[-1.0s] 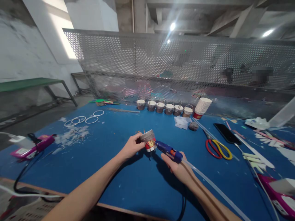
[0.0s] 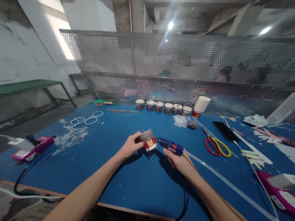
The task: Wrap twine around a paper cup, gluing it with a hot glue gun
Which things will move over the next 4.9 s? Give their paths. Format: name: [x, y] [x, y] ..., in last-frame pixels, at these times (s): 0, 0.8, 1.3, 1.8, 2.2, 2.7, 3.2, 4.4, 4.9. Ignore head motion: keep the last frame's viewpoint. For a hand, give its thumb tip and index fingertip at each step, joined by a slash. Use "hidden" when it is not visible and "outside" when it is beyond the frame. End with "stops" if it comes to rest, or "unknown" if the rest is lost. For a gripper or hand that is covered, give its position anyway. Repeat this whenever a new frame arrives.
red paper cup partly wrapped in twine: [148, 140] [147, 140] [147, 139] [147, 140] [149, 139] [148, 137] [151, 142] [153, 148] [154, 149]
blue hot glue gun: [171, 146] [171, 146] [171, 148] [171, 147] [164, 155] [175, 144] [163, 147] [165, 146] [169, 142]
left hand: [143, 144]/[145, 142] [143, 144]/[144, 141] [143, 144]/[143, 143] [143, 144]/[143, 142] [145, 144]/[144, 144] [145, 140]/[144, 141] [152, 145]/[147, 148] [153, 150]/[147, 151] [153, 149]/[150, 150]
right hand: [163, 149]/[171, 159] [165, 149]/[169, 159] [165, 151]/[169, 157] [165, 151]/[170, 159] [159, 157]/[167, 164] [166, 147]/[169, 150] [157, 150]/[160, 149] [159, 150]/[162, 147] [163, 146]/[165, 145]

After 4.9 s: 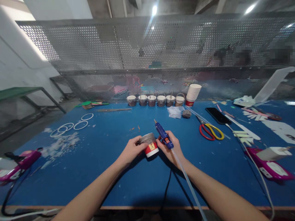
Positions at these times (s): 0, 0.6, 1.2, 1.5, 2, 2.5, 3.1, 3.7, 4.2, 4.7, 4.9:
red paper cup partly wrapped in twine: [149, 145] [149, 145] [150, 146] [150, 146] [150, 146] [150, 146] [150, 140] [149, 139] [150, 142] [147, 138] [145, 136]
blue hot glue gun: [164, 135] [163, 138] [164, 138] [165, 138] [164, 137] [164, 138] [166, 135] [165, 137] [165, 138] [165, 139] [163, 143]
right hand: [158, 141]/[161, 139] [158, 143]/[160, 141] [158, 145]/[160, 142] [159, 144]/[161, 141] [159, 144]/[160, 141] [158, 143]/[160, 142] [156, 141]/[156, 137] [157, 142]/[159, 139] [158, 141]/[160, 141] [157, 143]/[160, 142] [155, 147]/[157, 146]

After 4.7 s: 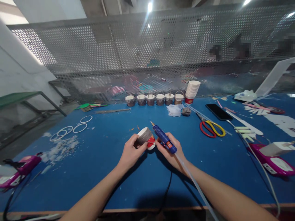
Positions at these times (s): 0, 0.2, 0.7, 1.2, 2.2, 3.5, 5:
red paper cup partly wrapped in twine: [147, 138] [145, 136] [140, 134] [140, 134] [141, 135] [140, 134] [145, 141]
blue hot glue gun: [165, 139] [162, 143] [163, 144] [160, 148] [163, 144] [163, 144] [163, 139]
left hand: [147, 143]/[141, 146] [146, 141]/[140, 145] [140, 138]/[137, 142] [141, 139]/[137, 143] [140, 140]/[138, 142] [138, 141]/[136, 142] [143, 141]/[139, 145]
right hand: [157, 143]/[160, 142] [155, 147]/[157, 146] [156, 147]/[162, 152] [155, 151]/[161, 156] [157, 147]/[163, 154] [157, 147]/[163, 154] [154, 145]/[156, 142]

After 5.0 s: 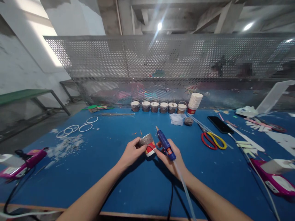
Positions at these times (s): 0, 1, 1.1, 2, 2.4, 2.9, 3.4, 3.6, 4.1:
red paper cup partly wrapped in twine: [148, 145] [150, 148] [150, 148] [151, 149] [150, 149] [151, 149] [152, 142] stops
blue hot glue gun: [166, 145] [164, 145] [164, 144] [164, 144] [164, 144] [167, 141] [171, 139] [172, 137] [169, 137]
left hand: [146, 146]/[142, 149] [150, 150]/[144, 152] [150, 150]/[144, 152] [149, 150]/[144, 153] [150, 150]/[144, 153] [149, 148]/[144, 151] [147, 143]/[149, 142] [147, 144]/[149, 139] [145, 140]/[147, 139]
right hand: [157, 150]/[159, 148] [158, 149]/[160, 148] [158, 148]/[160, 147] [158, 149]/[161, 148] [158, 149]/[161, 148] [159, 145]/[162, 146] [161, 140]/[158, 139] [162, 139]/[161, 137] [160, 139]/[159, 138]

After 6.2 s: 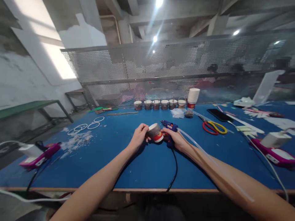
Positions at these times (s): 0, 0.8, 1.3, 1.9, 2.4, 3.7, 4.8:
blue hot glue gun: [170, 127] [182, 127] [185, 127] [179, 125] [176, 132] [174, 130] [173, 139]
left hand: [150, 126]/[148, 130] [117, 120]/[114, 128] unknown
right hand: [161, 128]/[161, 132] [173, 128]/[174, 131] [177, 129]/[178, 132] [171, 130]/[172, 131] [171, 136]/[173, 137] [169, 135]/[170, 135] [169, 142]/[175, 146]

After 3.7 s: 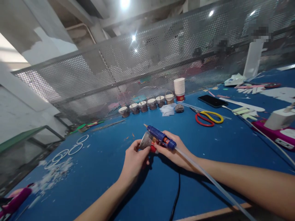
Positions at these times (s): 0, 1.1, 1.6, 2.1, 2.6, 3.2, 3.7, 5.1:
red paper cup partly wrapped in twine: [148, 142] [142, 138] stops
blue hot glue gun: [161, 137] [162, 148] [161, 153] [162, 151] [163, 149] [163, 150] [164, 146] [164, 145]
left hand: [152, 146]/[149, 145] [145, 144]/[142, 142] [145, 144]/[143, 142] [145, 146]/[142, 144] stops
right hand: [155, 145]/[158, 144] [158, 154]/[165, 157] [160, 157]/[165, 158] [160, 156]/[165, 156] [160, 155]/[166, 156] [160, 156]/[165, 156] [161, 153]/[166, 155] [161, 150]/[168, 152]

